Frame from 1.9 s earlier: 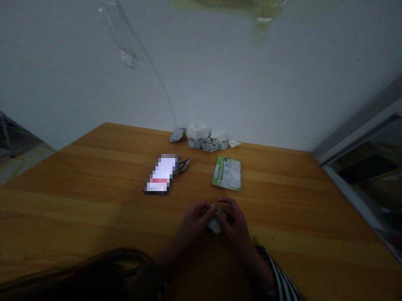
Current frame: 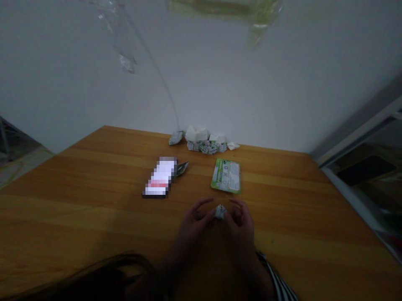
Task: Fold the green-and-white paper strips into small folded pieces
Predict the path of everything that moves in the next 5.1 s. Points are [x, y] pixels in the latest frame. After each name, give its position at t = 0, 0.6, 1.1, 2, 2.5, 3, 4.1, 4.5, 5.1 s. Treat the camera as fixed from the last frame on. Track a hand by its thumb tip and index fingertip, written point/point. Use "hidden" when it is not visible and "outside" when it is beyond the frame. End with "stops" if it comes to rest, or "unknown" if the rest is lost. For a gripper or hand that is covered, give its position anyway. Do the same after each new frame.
left hand: [217, 210]/[214, 200] [220, 217]/[227, 217] [212, 217]/[218, 215] [220, 215]/[218, 204] [222, 215]/[225, 215] [221, 216]/[222, 228] [215, 215]/[221, 214] [215, 217]/[219, 218] [214, 221]/[220, 218]
right hand: [225, 210]/[230, 201] [222, 211]/[219, 204] [218, 219]/[211, 204] [221, 218]/[218, 215] [223, 218]/[216, 218] [223, 215]/[217, 206] [220, 215]/[216, 210] [218, 218]/[214, 210] [219, 217]/[216, 214]

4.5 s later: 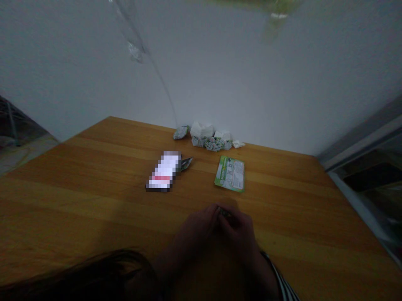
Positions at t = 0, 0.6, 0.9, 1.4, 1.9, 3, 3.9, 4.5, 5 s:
left hand: [218, 214]/[222, 216] [216, 218]/[223, 215] [217, 212]/[221, 218] [218, 213]/[223, 214] [214, 222]/[215, 224] [217, 215]/[214, 219] [218, 219]/[217, 226] [216, 218]/[215, 224] [219, 219]/[217, 219]
right hand: [221, 216]/[217, 207] [222, 215]/[219, 212] [225, 212]/[225, 213] [243, 208]/[240, 212] [225, 228]/[223, 213] [226, 217]/[225, 218] [237, 221]/[230, 219] [230, 217]/[232, 214] [225, 218]/[224, 212]

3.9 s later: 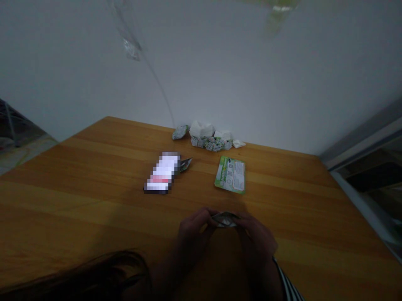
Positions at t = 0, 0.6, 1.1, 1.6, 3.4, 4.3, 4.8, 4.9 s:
small folded green-and-white paper boat: [225, 220] [224, 218] [220, 216] [224, 223] hidden [182, 240] outside outside
green-and-white printed paper sheet: [230, 174] [230, 174] [230, 174] [230, 174] [230, 174] [228, 179] [200, 211] [198, 214]
left hand: [218, 223]/[217, 231] [216, 222]/[215, 228] [219, 222]/[217, 222] [223, 220]/[224, 231] unknown
right hand: [238, 225]/[230, 222] [230, 220]/[233, 217] [225, 221]/[224, 215] [228, 217]/[225, 203] [225, 196]/[227, 182] [229, 192]/[222, 192] [208, 224]/[194, 228] [202, 231]/[193, 231]

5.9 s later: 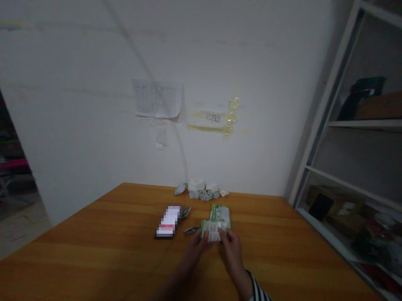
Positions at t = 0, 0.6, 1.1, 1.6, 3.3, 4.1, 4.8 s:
left hand: [209, 233]/[212, 229] [208, 232]/[212, 230] [208, 233]/[213, 231] [206, 231]/[211, 229] [206, 231]/[207, 241] [207, 230]/[210, 224] [207, 235]/[207, 232]

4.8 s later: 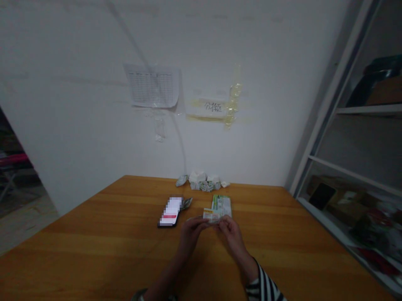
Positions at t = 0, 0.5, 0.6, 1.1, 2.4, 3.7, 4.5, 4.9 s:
green-and-white printed paper sheet: [213, 217] [214, 218] [215, 219] [213, 220] [214, 231] [214, 229] [211, 226] [209, 225]
left hand: [208, 224]/[208, 222] [209, 223]/[209, 222] [209, 223]/[209, 224] [207, 221]/[205, 227] [214, 225]/[212, 228] [211, 222]/[213, 229] [207, 222]/[207, 229] [206, 219]/[206, 226]
right hand: [219, 223]/[218, 225] [216, 223]/[215, 225] [216, 223]/[216, 226] [214, 225]/[222, 233] [216, 227]/[215, 235] [218, 223]/[212, 234] [213, 227]/[214, 241] [219, 223]/[211, 220]

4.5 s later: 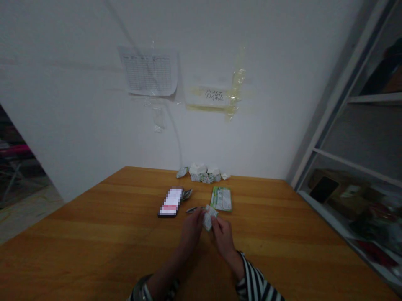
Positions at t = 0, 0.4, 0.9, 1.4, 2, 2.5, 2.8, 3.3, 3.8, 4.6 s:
green-and-white printed paper sheet: [210, 217] [207, 217] [207, 222] [210, 229] [211, 225] [212, 225] [212, 224] [210, 226] [210, 223] [211, 222]
left hand: [206, 213]/[206, 220] [205, 210]/[205, 217] [207, 212]/[206, 221] [211, 217]/[210, 222] [210, 216]/[205, 221] [209, 217]/[206, 222] [209, 215]/[205, 221] [208, 216]/[204, 221] [205, 216]/[204, 221] [202, 223]/[207, 225]
right hand: [212, 218]/[213, 231] [218, 214]/[210, 212] [214, 230]/[208, 220] [212, 223]/[215, 227] [216, 216]/[215, 222] [217, 216]/[217, 224] [216, 216]/[217, 225] [215, 217]/[217, 227] [215, 216]/[217, 218] [220, 218]/[217, 221]

